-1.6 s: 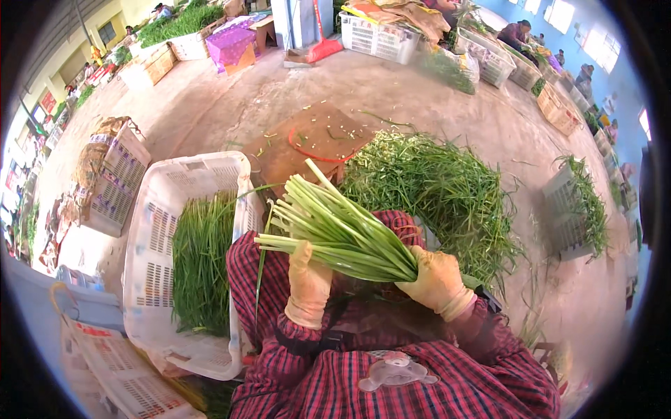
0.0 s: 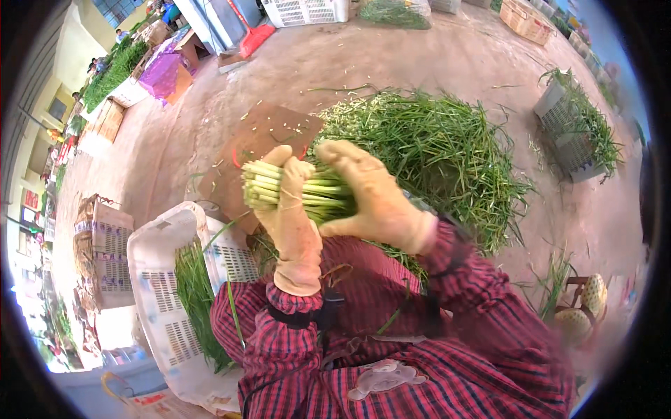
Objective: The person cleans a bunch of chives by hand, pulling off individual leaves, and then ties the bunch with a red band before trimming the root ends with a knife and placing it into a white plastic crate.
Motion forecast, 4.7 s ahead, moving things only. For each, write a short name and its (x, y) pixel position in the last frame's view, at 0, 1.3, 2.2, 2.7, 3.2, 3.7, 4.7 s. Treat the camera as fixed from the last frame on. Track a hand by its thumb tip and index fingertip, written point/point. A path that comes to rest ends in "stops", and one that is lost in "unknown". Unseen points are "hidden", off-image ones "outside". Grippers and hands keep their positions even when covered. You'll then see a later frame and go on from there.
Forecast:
bunch of chives: (327, 195) (357, 180) (337, 178) (304, 168) (296, 155) (315, 156) (315, 156)
red band: (237, 161) (267, 176) (256, 129) (275, 135) (253, 177) stops
left hand: (292, 163)/(279, 149) (262, 181)/(257, 171) (259, 180)/(257, 179) (263, 187)/(262, 181) (156, 255)/(154, 244) (235, 344)/(216, 338) (261, 318)/(251, 298)
right hand: (333, 226)/(330, 162) (324, 182)/(323, 165) (297, 172)/(304, 157) (266, 177)/(273, 149) (278, 167)/(276, 139) (246, 228)/(235, 212) (270, 214)/(263, 207)

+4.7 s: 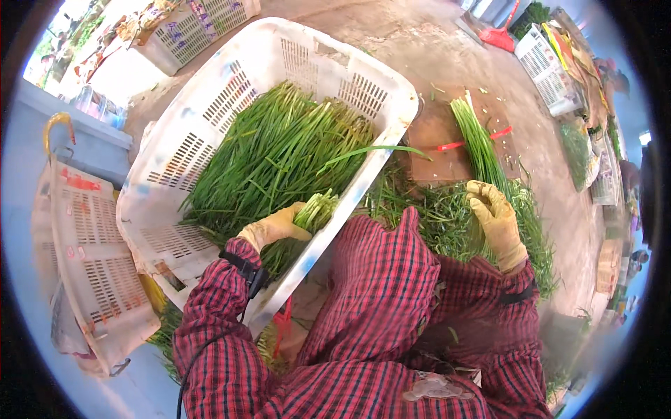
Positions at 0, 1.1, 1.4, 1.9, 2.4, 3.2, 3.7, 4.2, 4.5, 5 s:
bunch of chives: (299, 228) (429, 416) (565, 263) (532, 294) (545, 315) (541, 341) (552, 317) (535, 281) (518, 250) (518, 265)
left hand: (309, 239)/(314, 208) (423, 396)/(453, 408) (466, 353)/(482, 350) (559, 253)/(560, 223) (584, 262)/(580, 257) (605, 288)/(571, 315) (598, 251)/(591, 262) (574, 204)/(562, 197) (520, 188)/(531, 129) (539, 201)/(524, 164)
right hand: (472, 202)/(470, 188) (474, 269)/(360, 277) (514, 337)/(516, 278) (482, 337)/(487, 301) (548, 311)/(542, 312) (475, 309)/(474, 310) (510, 336)/(515, 315) (522, 338)/(527, 321) (542, 375)/(536, 379) (534, 348)/(533, 344)

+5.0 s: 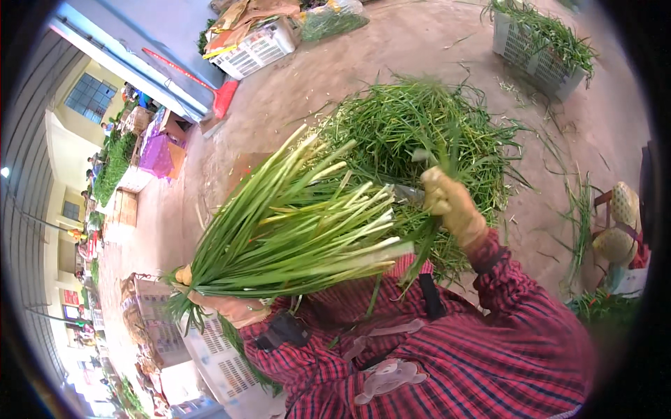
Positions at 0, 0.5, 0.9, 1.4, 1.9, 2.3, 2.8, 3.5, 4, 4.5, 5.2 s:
bunch of chives: (281, 239) (277, 243) (279, 250) (279, 249) (278, 255) (265, 260) (241, 250) (227, 235) (221, 238) (221, 242) (216, 236)
left hand: (202, 264)/(198, 258) (184, 263)/(194, 267) (237, 252)/(205, 250) (213, 268)/(184, 262) (255, 279)/(212, 282) (236, 278)/(196, 282) (158, 259)/(169, 236) (145, 238)/(148, 230) (138, 250)/(146, 237) (153, 242)/(140, 235) (147, 236)/(140, 228)
right hand: (432, 172)/(423, 176) (333, 234)/(325, 225) (423, 198)/(421, 194) (351, 215)/(344, 215) (330, 256)/(324, 233) (411, 231)/(409, 221) (383, 219)/(375, 226) (392, 236)/(396, 256) (340, 195)/(319, 198) (310, 212)/(294, 193) (300, 220)/(294, 215)

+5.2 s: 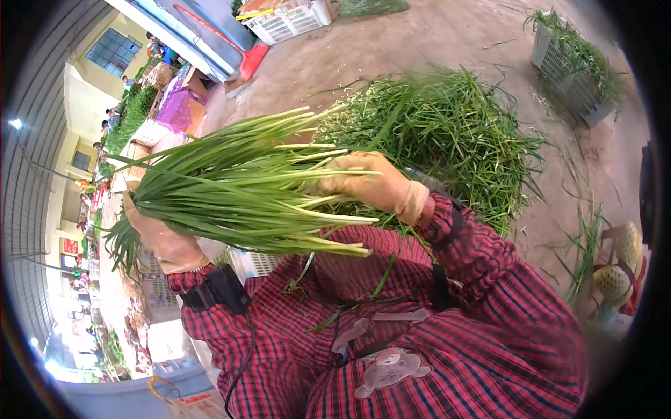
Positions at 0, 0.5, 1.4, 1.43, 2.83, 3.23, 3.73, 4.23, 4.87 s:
bunch of chives: (231, 191) (210, 169) (212, 157) (211, 158) (224, 158) (229, 171) (249, 183) (283, 201) (278, 207)
left hand: (157, 182)/(151, 173) (122, 165)/(136, 157) (114, 159)/(125, 146) (114, 159)/(126, 146) (128, 159)/(136, 141) (136, 174)/(142, 158) (160, 191)/(169, 175) (194, 216)/(197, 199) (192, 232)/(193, 215)
right hand: (324, 185)/(317, 180) (397, 207)/(385, 187) (367, 200)/(359, 217) (371, 203)/(365, 216) (327, 205)/(322, 209) (368, 233)/(360, 217) (351, 218)/(341, 224) (479, 184)/(467, 177) (381, 241)/(364, 237)

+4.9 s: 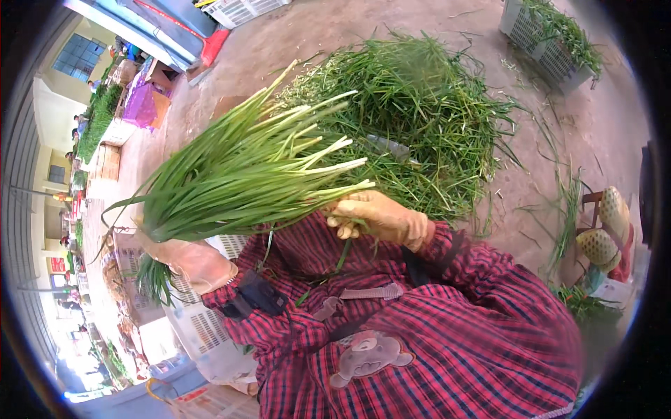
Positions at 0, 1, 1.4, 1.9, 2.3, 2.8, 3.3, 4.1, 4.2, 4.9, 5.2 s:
bunch of chives: (231, 183) (244, 229) (249, 237) (241, 244) (241, 239) (220, 246) (222, 223) (228, 227) (234, 229) (244, 258) (247, 257)
left hand: (149, 219)/(150, 203) (148, 250)/(151, 240) (137, 248)/(151, 257) (129, 253)/(147, 265) (131, 260)/(148, 269) (127, 239)/(145, 243) (137, 236)/(145, 247) (142, 260)/(148, 271) (137, 263)/(143, 274) (146, 312)/(155, 316) (151, 302)/(161, 308)
right hand: (338, 208)/(322, 206) (347, 199)/(333, 180) (371, 202)/(366, 191) (320, 216)/(307, 207) (448, 47)/(408, 30) (203, 224)/(199, 213) (469, 48)/(456, 39) (328, 179)/(321, 173) (333, 182)/(330, 175) (393, 141)/(388, 127) (320, 174)/(318, 174)

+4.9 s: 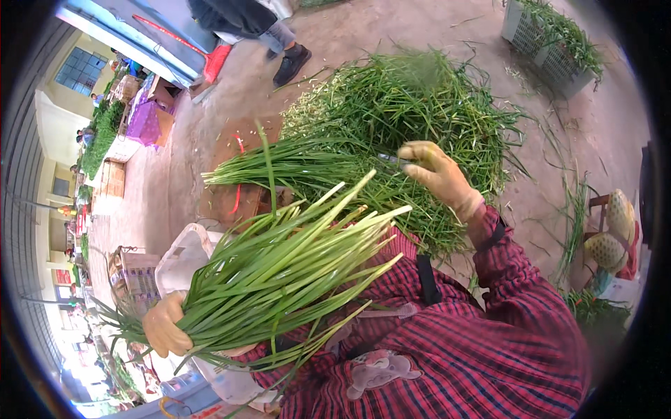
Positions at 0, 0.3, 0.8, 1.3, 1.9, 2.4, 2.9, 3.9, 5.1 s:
bunch of chives: (262, 288) (265, 286) (257, 275) (245, 261) (248, 263) (247, 261) (248, 263) (238, 255) (160, 241)
left hand: (165, 345)/(174, 347) (169, 334)/(179, 339) (171, 323)/(182, 330) (170, 322)/(180, 328) (172, 323)/(182, 328) (172, 323)/(183, 329) (171, 322)/(183, 326) (166, 316)/(177, 318) (93, 264)/(123, 258)
right hand: (410, 168)/(404, 153) (341, 209)/(338, 207) (389, 171)/(397, 167) (372, 191)/(369, 199) (353, 223)/(350, 217) (353, 191)/(345, 180) (333, 222)/(330, 214) (369, 215)/(355, 188) (264, 204)/(233, 238)

